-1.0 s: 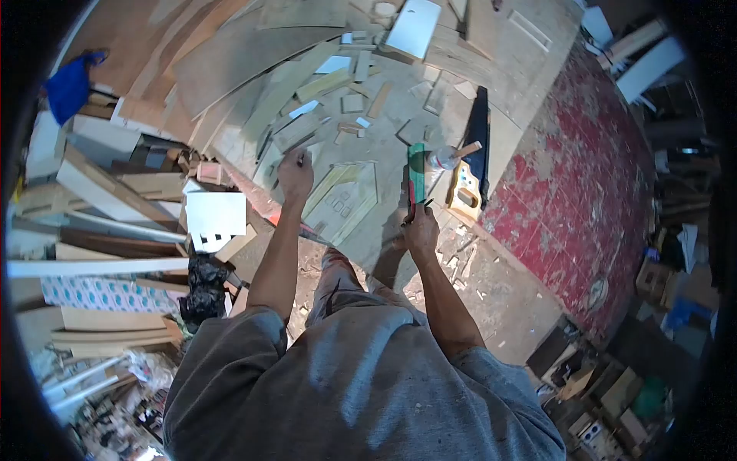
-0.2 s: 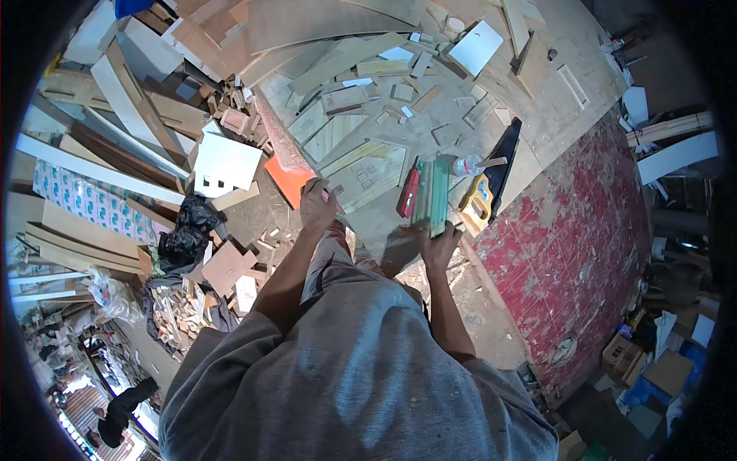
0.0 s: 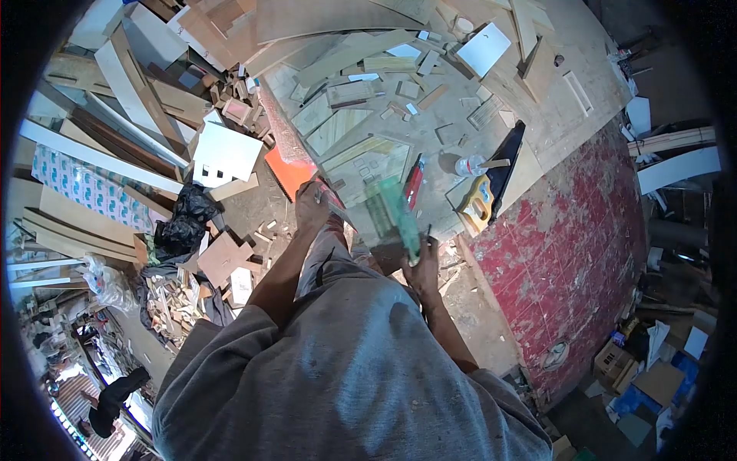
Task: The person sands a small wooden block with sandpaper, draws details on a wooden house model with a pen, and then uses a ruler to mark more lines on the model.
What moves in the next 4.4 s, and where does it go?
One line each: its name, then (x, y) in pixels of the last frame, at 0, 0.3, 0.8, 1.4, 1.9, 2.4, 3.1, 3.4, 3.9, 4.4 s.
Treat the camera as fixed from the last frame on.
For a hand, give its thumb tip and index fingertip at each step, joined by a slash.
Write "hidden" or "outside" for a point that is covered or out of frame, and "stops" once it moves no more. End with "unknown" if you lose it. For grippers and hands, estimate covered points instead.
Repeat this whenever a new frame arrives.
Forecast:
green transparent ruler: (401, 218) (369, 203) (367, 201) (368, 198) (367, 197) stops
black pen: (428, 235) (396, 219) (390, 213) (391, 212) (390, 212) (392, 211) stops
left hand: (324, 194)/(320, 183) (344, 180)/(338, 167) (354, 178)/(349, 161) (354, 176)/(350, 159) (355, 175)/(352, 158) (354, 174)/(352, 158) (356, 174)/(353, 158) (358, 176)/(354, 158) (362, 176)/(355, 156) (365, 181)/(355, 155)
right hand: (405, 256)/(420, 233) (380, 241)/(392, 215) (372, 235)/(387, 211) (372, 232)/(390, 208) (374, 232)/(388, 209) (375, 233)/(389, 209) (377, 228)/(390, 207) stops

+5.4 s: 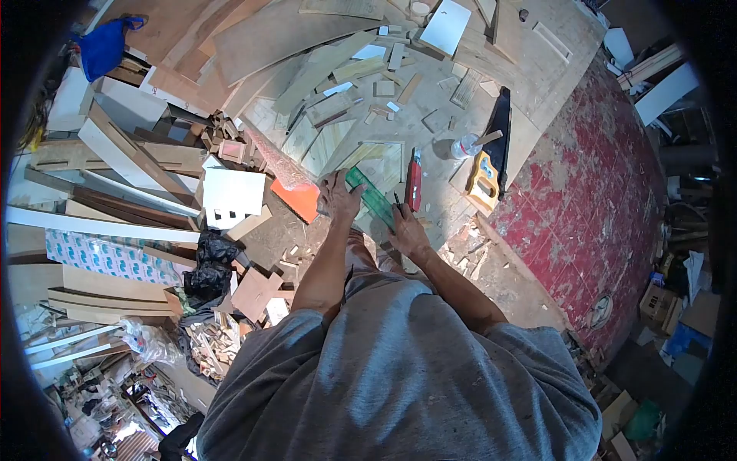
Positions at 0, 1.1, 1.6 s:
black pen: (398, 205) (380, 184) (376, 179)
right hand: (390, 230)/(395, 206) (385, 193)/(380, 184) (380, 189)/(376, 180)

